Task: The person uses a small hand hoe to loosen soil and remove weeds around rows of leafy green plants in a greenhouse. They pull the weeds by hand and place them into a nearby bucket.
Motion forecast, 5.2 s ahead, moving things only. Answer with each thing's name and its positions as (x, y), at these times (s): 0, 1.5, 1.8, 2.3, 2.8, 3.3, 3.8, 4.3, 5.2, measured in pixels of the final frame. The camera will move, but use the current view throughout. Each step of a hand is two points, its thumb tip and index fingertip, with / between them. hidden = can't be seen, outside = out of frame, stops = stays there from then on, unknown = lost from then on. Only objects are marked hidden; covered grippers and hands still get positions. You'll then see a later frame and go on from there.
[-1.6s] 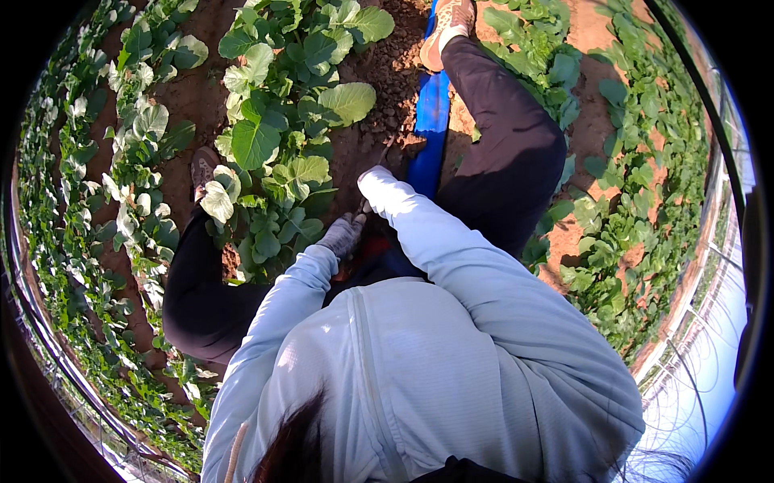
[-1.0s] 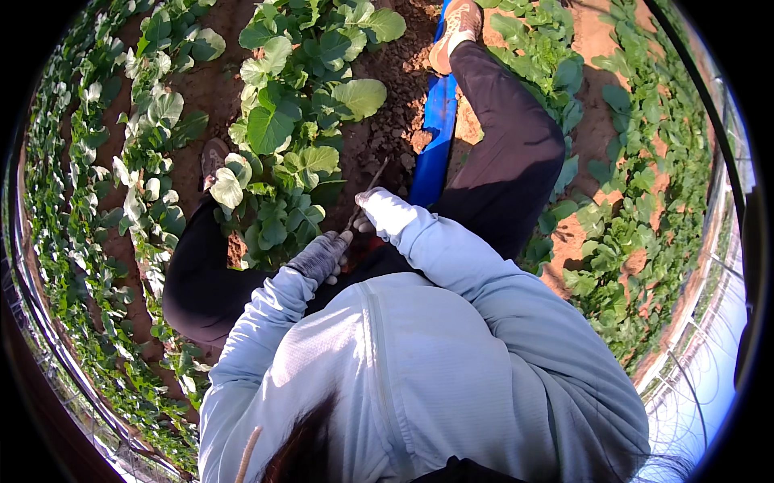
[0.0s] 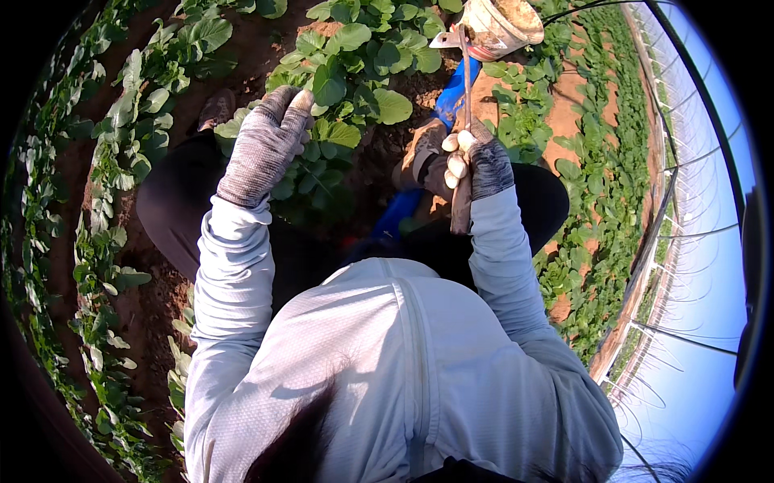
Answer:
small hand hoe: (467, 115) (439, 28) (358, 26) outside outside outside (398, 3) outside (401, 10)
small weed sprig: hidden hidden (270, 39) (270, 39) (266, 36) hidden hidden hidden (293, 28)
left hand: (309, 98)/(313, 106) (309, 133)/(297, 124) (285, 119)/(276, 116) (267, 69)/(268, 66) (278, 36)/(271, 46) (286, 39)/(286, 36) (269, 41)/(269, 42) (269, 40)/(267, 39) (294, 35)/(291, 37)
right hand: (465, 134)/(461, 116) (446, 72)/(420, 64) (383, 51)/(371, 48) outside/(415, 11) (450, 2)/(426, 13) (445, 6)/(421, 17) (446, 11)/(417, 29) (438, 2)/(417, 21) (452, 16)/(425, 38)

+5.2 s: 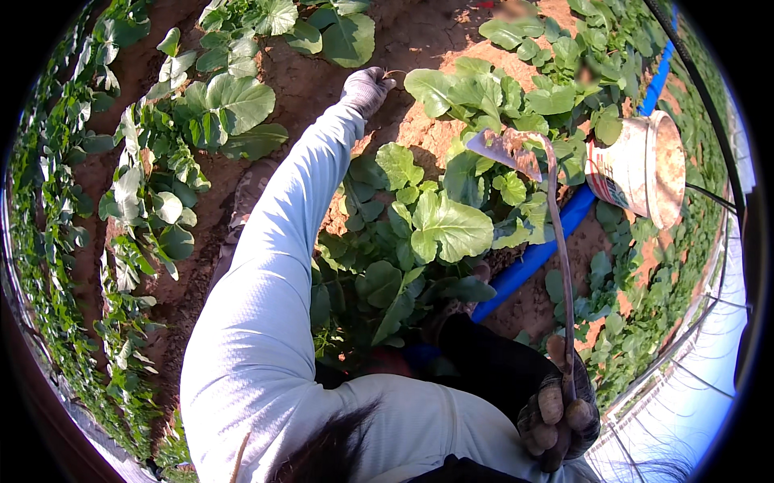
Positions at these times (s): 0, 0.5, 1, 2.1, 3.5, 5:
small hand hoe: (561, 248) (554, 245) (566, 246) (535, 429) (506, 414) (272, 203)
small weed sprig: (391, 74) (386, 98) (378, 88) hidden hidden hidden
left hand: (390, 83)/(385, 82) (385, 111)/(384, 99) (381, 106)/(378, 101) (709, 174)/(700, 143) (484, 467)/(490, 416) (264, 229)/(259, 232)
right hand: (580, 408)/(550, 341) (577, 405)/(548, 363) (583, 409)/(554, 338) (518, 473)/(505, 439) (496, 414)/(493, 364) outside/(446, 480)

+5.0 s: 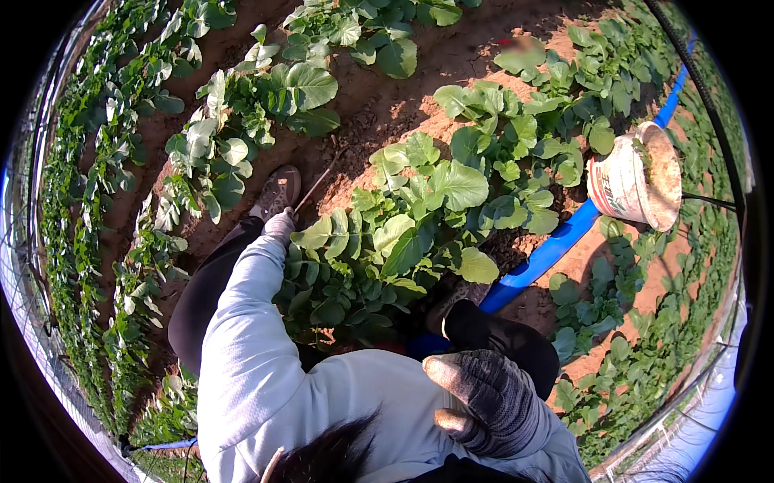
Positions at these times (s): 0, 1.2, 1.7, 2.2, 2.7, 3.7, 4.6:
small hand hoe: (312, 190) (372, 130) (314, 174) (391, 107) (448, 73) (397, 108) (412, 89)
left hand: (301, 210)/(295, 213) (345, 147)/(340, 158) (279, 212)/(280, 195) (362, 125)/(365, 130) (427, 80)/(418, 96) (364, 148)/(369, 127) (385, 100)/(370, 114)
right hand: (435, 415)/(434, 365) (457, 406)/(466, 351) (475, 422)/(481, 374) (479, 397)/(491, 350) (501, 339)/(514, 291) (505, 340)/(516, 283) (509, 318)/(520, 260)

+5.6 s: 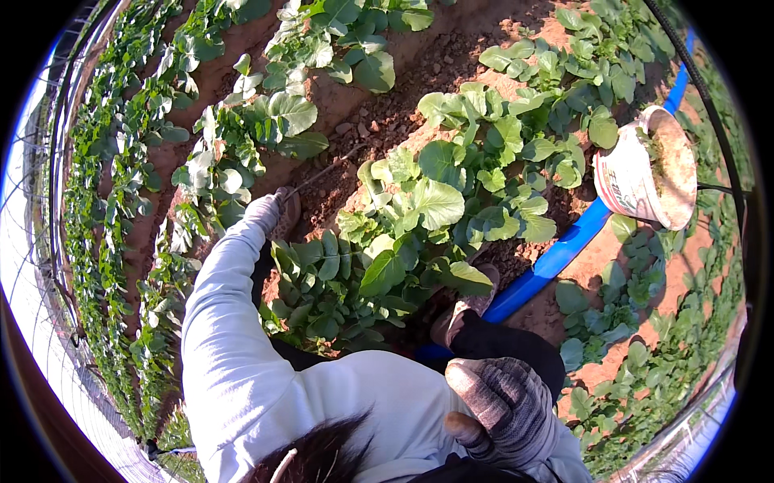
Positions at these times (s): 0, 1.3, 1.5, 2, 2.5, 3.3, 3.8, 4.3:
small hand hoe: (314, 178) (288, 184) (261, 208) (277, 221) (292, 211) (348, 139) (397, 21) outside
left hand: (281, 202)/(278, 202) (255, 209)/(254, 202) (233, 223)/(230, 220) (253, 250)/(249, 233) (262, 255)/(250, 240) (316, 175)/(316, 155) (361, 68)/(341, 52) (514, 2)/(491, 6)
right hand: (446, 415)/(453, 372) (397, 465)/(393, 428) (384, 454)/(378, 418) (408, 427)/(417, 397) (376, 339)/(381, 299) (354, 290)/(357, 277) (575, 267)/(547, 258) (610, 217)/(590, 213)

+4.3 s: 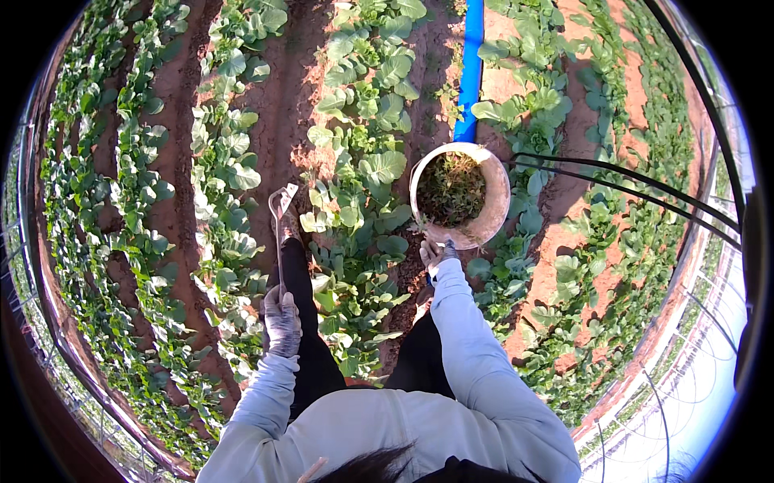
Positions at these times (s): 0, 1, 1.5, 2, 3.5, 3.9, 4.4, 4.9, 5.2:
small hand hoe: (279, 254) (261, 217) (254, 142) (228, 150) (257, 236) (261, 239) (265, 239) (275, 235) (270, 241)
white plastic bucket: (460, 196) (491, 15) hidden hidden (476, 54) stops
handful of green weeds: hidden hidden hidden hidden hidden hidden (426, 194) (427, 183) (428, 176)
left hand: (286, 294)/(281, 287) (269, 251)/(268, 249) (261, 170)/(261, 170) (226, 165)/(236, 157) (260, 251)/(265, 241) (263, 256)/(268, 247) (264, 256)/(268, 240) (274, 248)/(281, 241) (274, 251)/(279, 240)
right hand: (448, 238)/(434, 242) (501, 32)/(497, 34) (400, 197)/(398, 203) (415, 340)/(420, 335) (427, 185)/(426, 191) (423, 198)/(426, 201) (417, 192)/(424, 194) (433, 226)/(432, 225) (437, 223)/(437, 222)

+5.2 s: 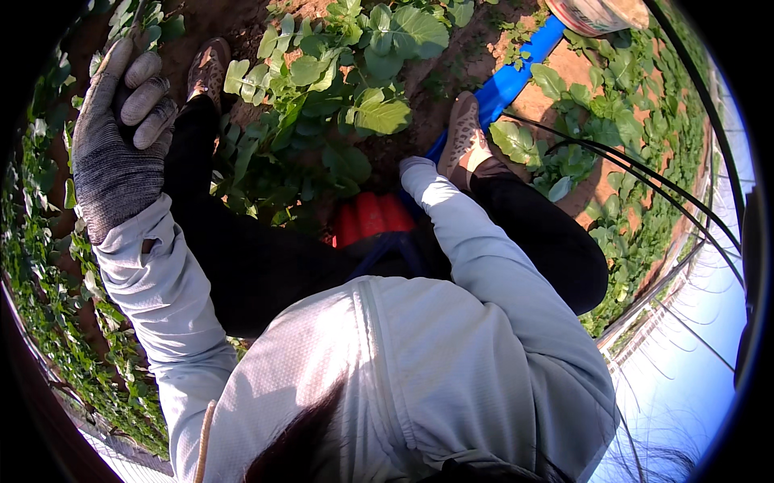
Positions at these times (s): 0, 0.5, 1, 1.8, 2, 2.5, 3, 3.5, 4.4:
small hand hoe: (133, 24) (140, 20) outside outside outside outside outside outside outside
handful of green weeds: (437, 106) (453, 89) (460, 83) (416, 95) (415, 93) (472, 89) (434, 96) (448, 87) (372, 123)
left hand: (126, 52)/(153, 32) (120, 58)/(150, 33) (149, 11)/outside outside outside outside outside outside outside
right hand: (409, 174)/(408, 173) (450, 87)/(453, 95) (449, 84)/(460, 92) (414, 83)/(418, 95) (419, 83)/(422, 91) (484, 79)/(473, 82) (423, 75)/(434, 75) (450, 72)/(438, 76) (369, 128)/(375, 125)

